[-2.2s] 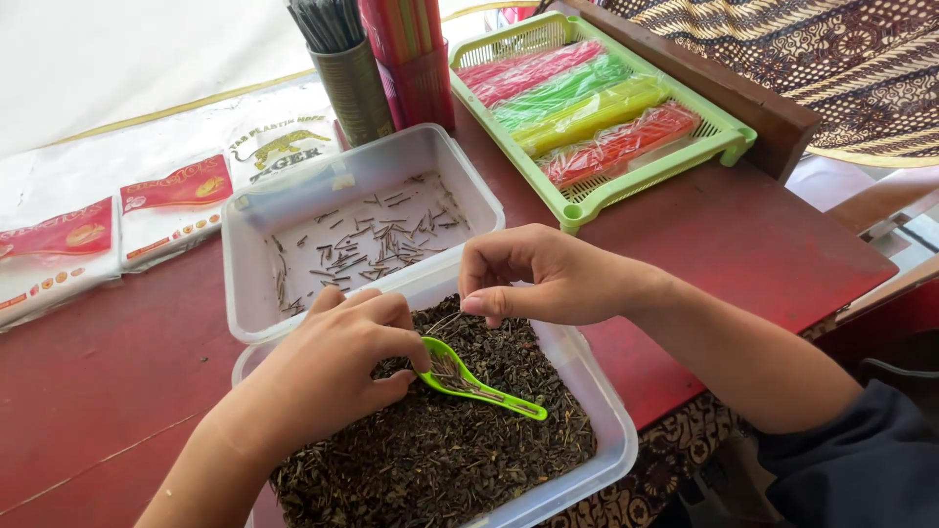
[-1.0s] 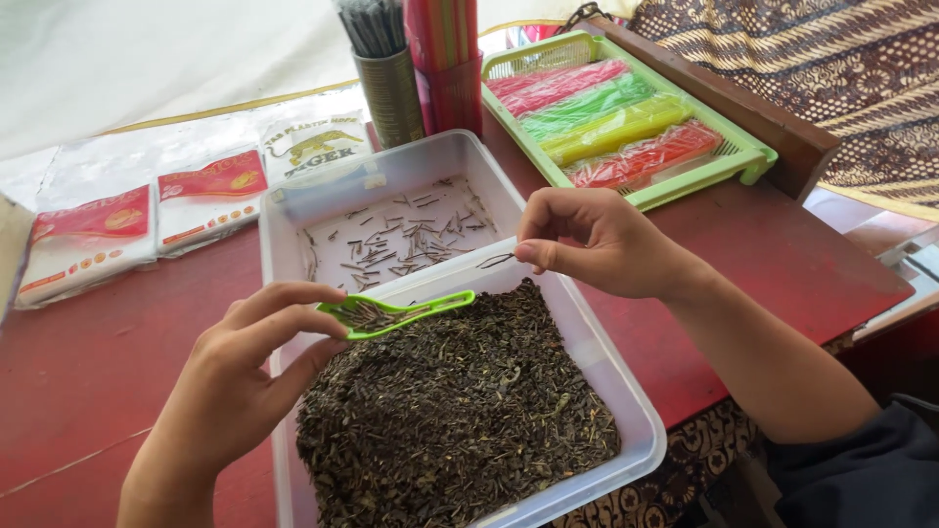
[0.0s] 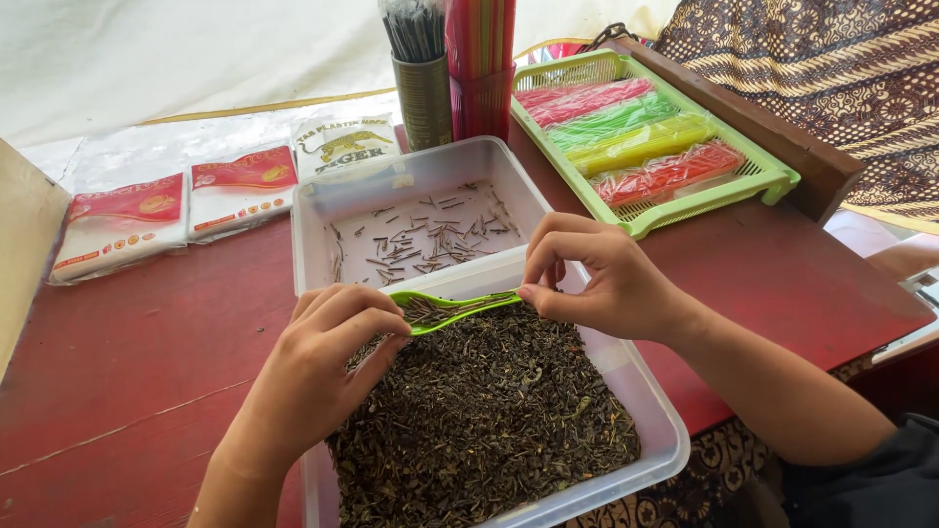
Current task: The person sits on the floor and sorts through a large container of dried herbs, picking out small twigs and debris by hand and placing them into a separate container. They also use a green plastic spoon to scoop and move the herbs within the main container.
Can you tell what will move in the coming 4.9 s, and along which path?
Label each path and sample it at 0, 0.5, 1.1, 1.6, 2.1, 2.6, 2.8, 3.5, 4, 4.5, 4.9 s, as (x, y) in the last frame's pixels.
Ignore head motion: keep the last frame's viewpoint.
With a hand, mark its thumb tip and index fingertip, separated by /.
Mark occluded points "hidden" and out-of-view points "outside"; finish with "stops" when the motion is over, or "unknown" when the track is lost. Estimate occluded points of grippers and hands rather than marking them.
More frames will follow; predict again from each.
green plastic spoon: (448, 309) (466, 317) (425, 288) (390, 277) (388, 278) (349, 264) (343, 263) (340, 265) (340, 265) (338, 266) (329, 261)
small thin twig: (500, 296) (488, 310) hidden hidden hidden hidden hidden hidden hidden hidden hidden
left hand: (406, 339)/(403, 336) (429, 344)/(426, 344) (384, 326)/(383, 324) (354, 317)/(349, 314) (346, 315)/(347, 315) (310, 306)/(310, 303) (302, 304)/(304, 303) (303, 303)/(302, 299) (302, 303)/(300, 301) (300, 303)/(301, 300) (292, 302)/(293, 299)
right hand: (520, 290)/(532, 295) (506, 307)/(516, 309) (546, 283)/(549, 281) (530, 458)/(480, 335) (531, 406)/(499, 373) (419, 383)/(385, 367) (418, 389)/(384, 355) (546, 474)/(513, 367) (591, 450)/(550, 427) (557, 410)/(527, 396) (432, 369)/(393, 368)

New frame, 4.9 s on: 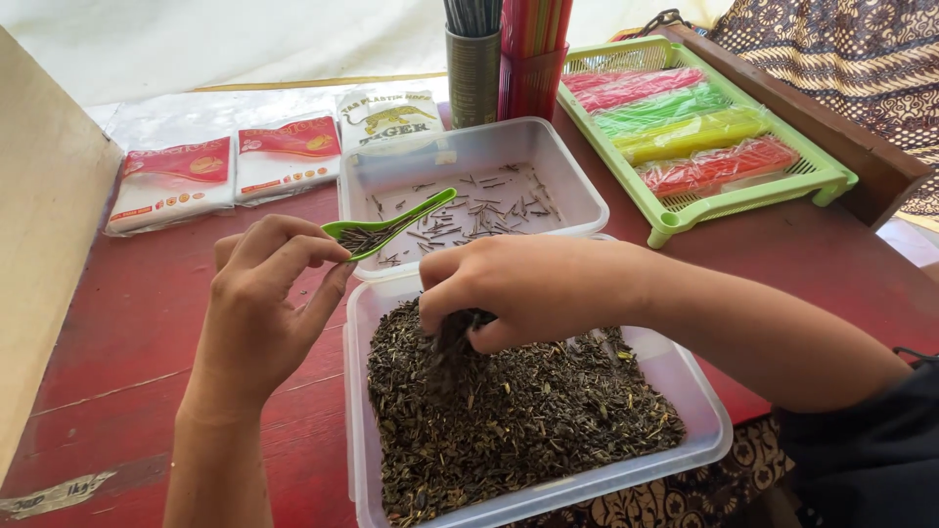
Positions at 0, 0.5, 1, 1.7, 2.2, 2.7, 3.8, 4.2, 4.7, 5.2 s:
right hand: (478, 343)/(440, 338) (480, 432)/(403, 345) (490, 411)/(399, 377) (479, 380)/(401, 319) (542, 434)/(497, 295) (555, 390)/(530, 353) (436, 320)/(454, 310) (578, 460)/(531, 333) (580, 435)/(568, 394) (511, 347)/(502, 327)

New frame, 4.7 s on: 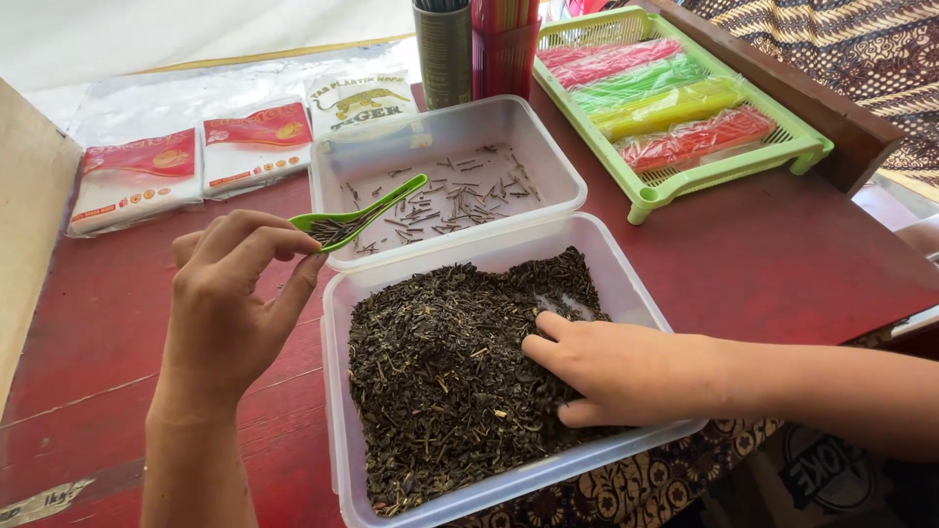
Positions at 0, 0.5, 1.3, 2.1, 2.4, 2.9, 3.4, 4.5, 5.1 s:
green plastic spoon: (352, 223) (355, 221) (354, 223) (443, 262) (433, 295) (444, 315) (433, 302) (492, 213) (492, 218)
left hand: (315, 257)/(314, 257) (315, 257)/(317, 258) (315, 260)/(318, 260) (400, 293)/(399, 292) (376, 295)/(362, 264) (359, 279)/(354, 274) (364, 279)/(359, 285) (430, 341)/(425, 357) (431, 338)/(426, 356)
right hand: (566, 413)/(553, 374) (491, 331)/(481, 311) (493, 315)/(481, 281) (491, 266)/(478, 242) (489, 290)/(484, 279) (495, 306)/(501, 306) (491, 298)/(488, 287) (545, 209)/(559, 204) (545, 214)/(557, 211)

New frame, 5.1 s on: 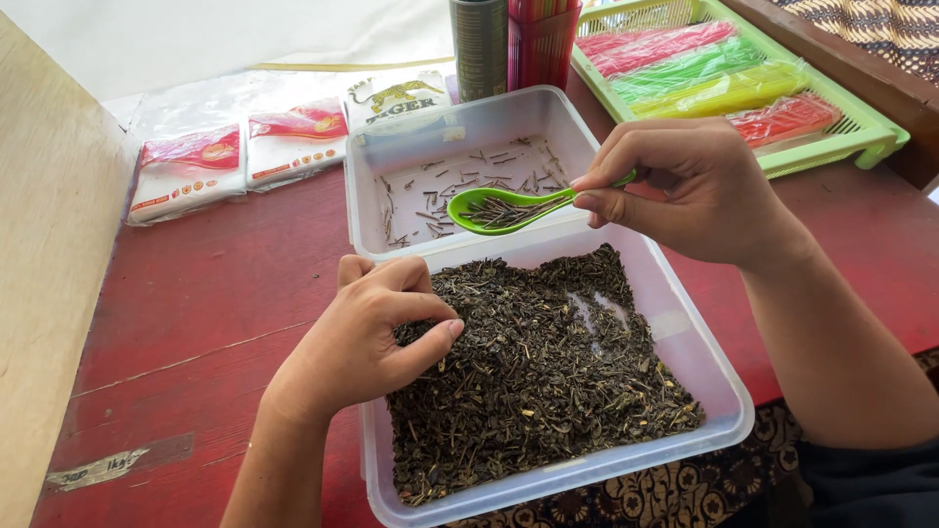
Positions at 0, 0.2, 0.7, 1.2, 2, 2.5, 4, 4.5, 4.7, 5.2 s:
green plastic spoon: (522, 208) (523, 213) (464, 316) (465, 317) (472, 313) (464, 311) (482, 296) (478, 304) stops
left hand: (459, 328)/(453, 346) (453, 316)/(428, 340) (388, 252)/(352, 309) (398, 259)/(362, 309) (425, 294)/(404, 311) (433, 297)/(424, 315) (476, 328)/(448, 323) (475, 325)/(449, 328) (480, 332)/(454, 330) (483, 328)/(465, 328)
right hand: (578, 204)/(591, 202) (578, 210)/(590, 205) (510, 295)/(527, 304) (519, 299)/(515, 307) (513, 301)/(497, 283) (532, 294)/(505, 253) (528, 303)/(509, 272) (522, 297)/(512, 283) stops

